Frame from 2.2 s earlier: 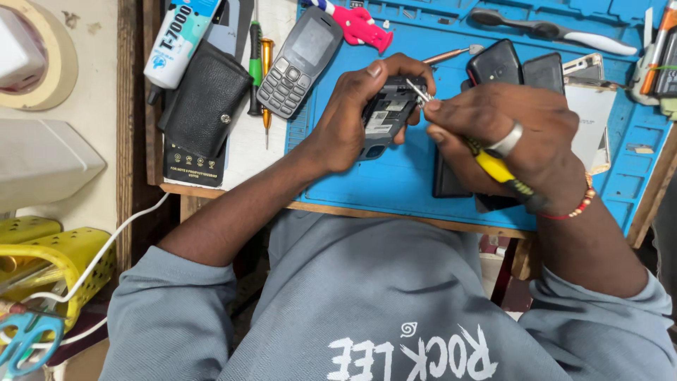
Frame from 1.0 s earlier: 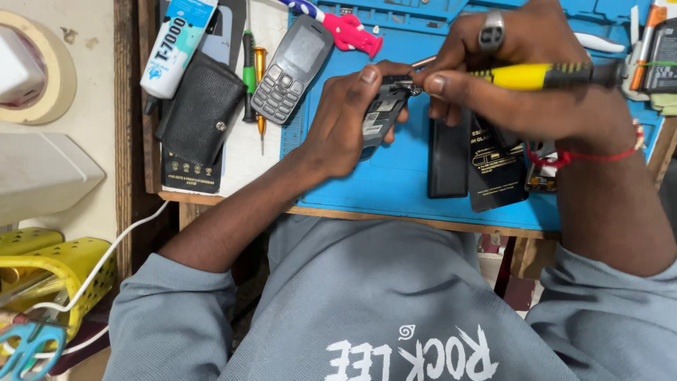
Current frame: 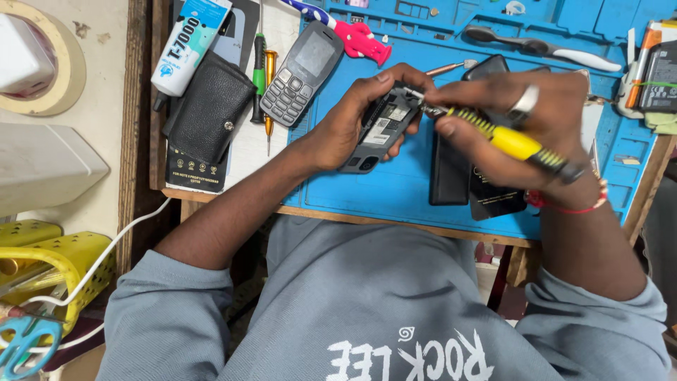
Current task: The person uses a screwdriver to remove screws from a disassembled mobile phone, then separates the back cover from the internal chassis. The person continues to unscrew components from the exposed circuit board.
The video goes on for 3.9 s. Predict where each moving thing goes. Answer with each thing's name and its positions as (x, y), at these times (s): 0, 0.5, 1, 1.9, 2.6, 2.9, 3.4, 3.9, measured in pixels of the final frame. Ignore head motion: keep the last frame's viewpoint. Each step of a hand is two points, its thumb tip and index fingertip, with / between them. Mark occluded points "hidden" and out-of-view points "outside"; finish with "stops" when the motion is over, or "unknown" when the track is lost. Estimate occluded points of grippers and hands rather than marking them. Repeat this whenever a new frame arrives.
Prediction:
yellow and black screwdriver: (502, 137) (472, 150) (463, 138) (507, 56) (556, 101) (486, 103) (480, 98) (455, 120)
black keypad phone body with circuit board: (381, 127) (379, 125) (381, 117) (384, 126) (379, 100) stops
grey phone back housing: (383, 129) (382, 127) (382, 119) (386, 128) (381, 101) (381, 104) stops
left hand: (383, 71)/(428, 96) (375, 70)/(421, 101) (367, 70)/(414, 85) (379, 61)/(420, 113) (385, 44)/(432, 48) (385, 46)/(428, 53) (387, 49)/(428, 60) (384, 47)/(426, 58)
right hand: (441, 120)/(444, 93) (417, 121)/(428, 109) (406, 109)/(422, 104) (442, 66)/(438, 80) (506, 72)/(517, 64) (493, 143)/(469, 84) (488, 95)/(510, 79) (424, 117)/(431, 98)

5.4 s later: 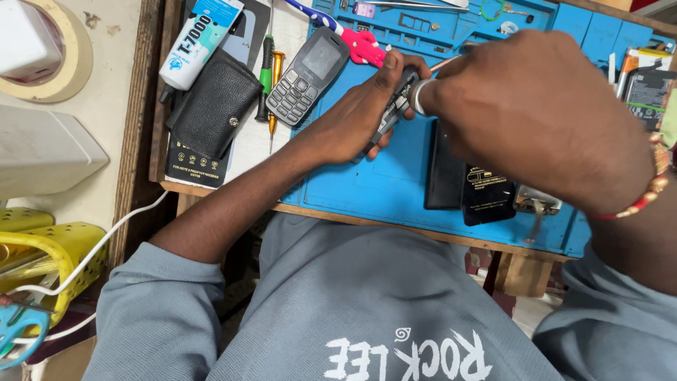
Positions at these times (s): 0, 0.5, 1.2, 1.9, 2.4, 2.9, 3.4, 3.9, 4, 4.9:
yellow and black screwdriver: hidden (467, 78) (457, 120) (484, 87) (501, 66) (483, 83) (464, 100) (462, 100) (459, 98) (452, 84)
black keypad phone body with circuit board: (391, 110) (407, 113) (389, 113) (405, 106) (425, 125) (398, 118) (396, 133) (394, 128) (394, 129) (391, 122)
grey phone back housing: (394, 111) (408, 115) (391, 114) (406, 108) (426, 129) (400, 120) (399, 135) (396, 130) (396, 131) (395, 124)
left hand: (389, 57)/(427, 79) (402, 78)/(406, 129) (391, 58)/(431, 77) (402, 69)/(431, 81) (431, 106)/(432, 127) (410, 73)/(447, 81) (408, 90)/(435, 88) (399, 79)/(425, 84) (398, 78)/(429, 87) (386, 63)/(420, 83)
right hand: (458, 110)/(446, 102) (456, 92)/(445, 80) (467, 136)/(436, 103) (479, 104)/(470, 104) (470, 109)/(458, 98) (517, 72)/(521, 61) (418, 114)/(435, 79) (417, 106)/(435, 83) (419, 104)/(432, 82) (422, 97)/(431, 78)

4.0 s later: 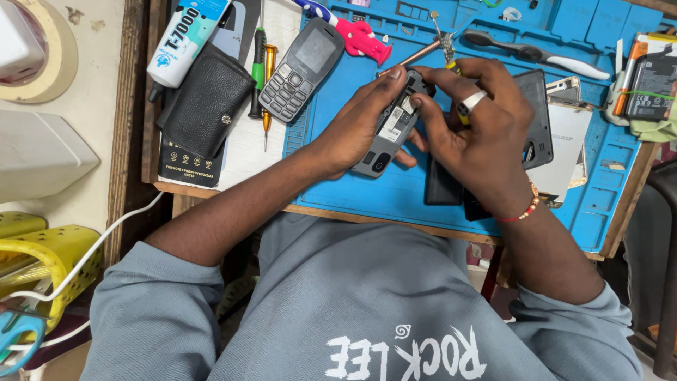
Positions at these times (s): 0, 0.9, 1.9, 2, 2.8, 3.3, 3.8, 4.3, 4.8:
yellow and black screwdriver: (458, 90) (451, 76) (498, 90) (494, 88) (484, 107) (512, 112) (539, 103) (578, 88) (579, 63)
black keypad phone body with circuit board: (392, 123) (388, 116) (411, 92) (409, 86) (396, 92) (400, 107) (398, 111) (402, 129) (392, 119)
grey phone back housing: (395, 125) (393, 118) (413, 93) (411, 86) (398, 85) (410, 93) (429, 90) (463, 58) (510, 34)
left hand: (396, 71)/(428, 78) (383, 55)/(418, 74) (345, 22)/(446, 39) (334, 30)/(434, 29) (332, 96)/(420, 65) (407, 154)/(433, 74) (415, 149)/(429, 82) (407, 170)/(447, 100) (361, 116)/(460, 92)
right hand: (418, 97)/(430, 74) (420, 90)/(430, 69) (440, 130)/(466, 66) (437, 126)/(465, 66) (416, 150)/(458, 94) (431, 159)/(520, 107) (465, 141)/(514, 94) (500, 127)/(569, 83) (597, 77)/(571, 70)

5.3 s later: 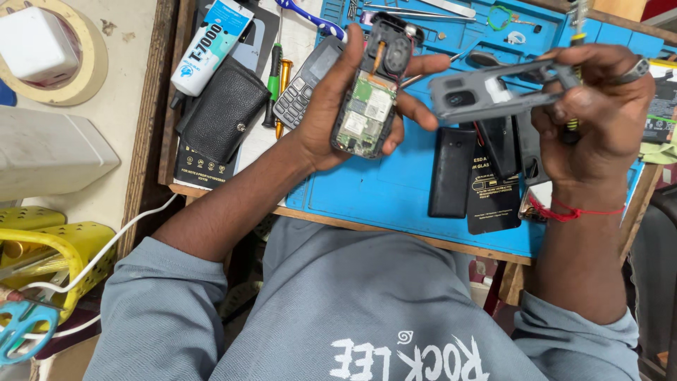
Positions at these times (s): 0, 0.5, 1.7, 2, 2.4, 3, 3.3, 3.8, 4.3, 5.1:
yellow and black screwdriver: (575, 69) (533, 89) (506, 86) (512, 90) (507, 92) (481, 125) (455, 145) (457, 145) (458, 136) (490, 101)
black keypad phone body with circuit board: (374, 87) (364, 81) (357, 78) (353, 72) (363, 82) (356, 76) (374, 85) (370, 83) (372, 87) (351, 74)
grey phone back housing: (504, 91) (459, 119) (452, 100) (468, 80) (455, 78) (429, 96) (421, 132) (434, 117) (436, 115) (427, 101)
left hand: (344, 31)/(432, 47) (341, 27)/(423, 58) (330, 21)/(415, 56) (339, 29)/(404, 53) (393, 89)/(400, 68) (380, 69)/(391, 61) (402, 84)/(407, 87) (397, 80)/(409, 76) (406, 98)/(411, 67) (395, 95)/(388, 63)
right hand: (577, 91)/(572, 71) (509, 136)/(519, 94) (495, 69)/(488, 95) (539, 53)/(507, 85) (527, 68)/(500, 85) (455, 134)/(453, 123) (427, 158)/(420, 143) (444, 133)/(434, 135) (465, 115)/(444, 129) (449, 157)/(459, 111)

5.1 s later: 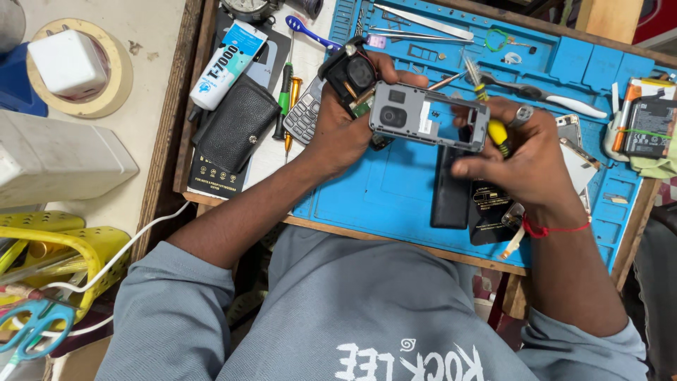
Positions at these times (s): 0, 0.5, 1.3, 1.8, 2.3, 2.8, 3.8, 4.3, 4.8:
yellow and black screwdriver: (490, 116) (513, 98) (501, 116) (503, 116) (551, 105) (526, 113) (531, 99) (503, 119) (461, 155)
black keypad phone body with circuit board: (358, 91) (375, 103) (371, 103) (382, 114) (386, 124) (370, 98) (355, 90) stops
grey phone back housing: (429, 116) (470, 97) (467, 99) (465, 110) (473, 117) (475, 90) (472, 87) (457, 91) (440, 115)
left hand: (399, 110)/(392, 81) (398, 95)/(411, 88) (403, 97)/(399, 70) (406, 107)/(411, 84) (413, 108)/(422, 101) (392, 87)/(411, 79) (397, 93)/(395, 75) (392, 88)/(393, 66) (384, 86)/(393, 61)
right hand: (452, 170)/(461, 126) (509, 102)/(515, 114) (508, 103)/(490, 120) (519, 132)/(504, 124) (519, 113)/(520, 111) (520, 92)/(509, 108) (492, 127)/(512, 87) (480, 136)/(482, 103) (442, 184)/(441, 151)

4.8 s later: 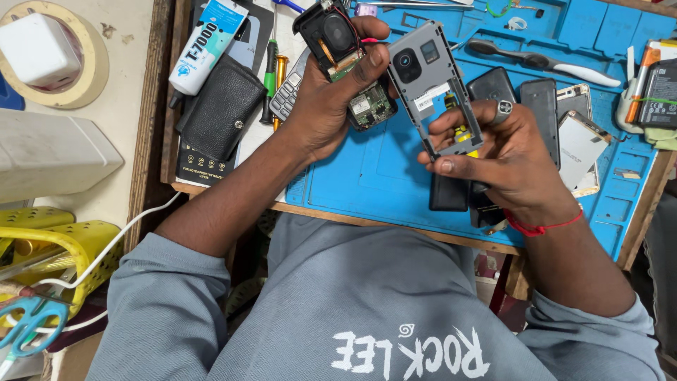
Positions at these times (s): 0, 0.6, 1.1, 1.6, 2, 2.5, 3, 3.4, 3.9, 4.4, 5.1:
yellow and black screwdriver: (461, 133) (470, 134) (500, 106) (504, 90) (487, 98) (578, 95) (535, 100) (482, 119) (494, 113) (485, 111) (548, 75)
black keypad phone body with circuit board: (346, 66) (343, 66) (344, 70) (340, 62) (349, 66) (371, 84) (392, 107) (396, 117) (407, 113) (407, 114) (454, 86)
grey phone back housing: (434, 91) (438, 87) (438, 88) (455, 61) (424, 113) (418, 112) stops
left hand: (376, 62)/(386, 34) (379, 68)/(385, 39) (379, 71)/(390, 44) (317, 24)/(385, 49) (302, 20)/(397, 49) (339, 26)/(404, 44) (390, 58)/(436, 77) (392, 77)/(421, 102) (421, 142)/(423, 74) (432, 146)/(428, 80) (401, 109)/(408, 59)
right hand: (441, 165)/(440, 130) (446, 151)/(447, 125) (476, 87)/(478, 98) (468, 105)/(473, 83) (454, 120)/(461, 87) (540, 75)/(551, 84) (506, 95)/(510, 84) (446, 122)/(460, 92) (451, 130)/(466, 87) (452, 113)/(454, 98) (521, 67)/(522, 54)

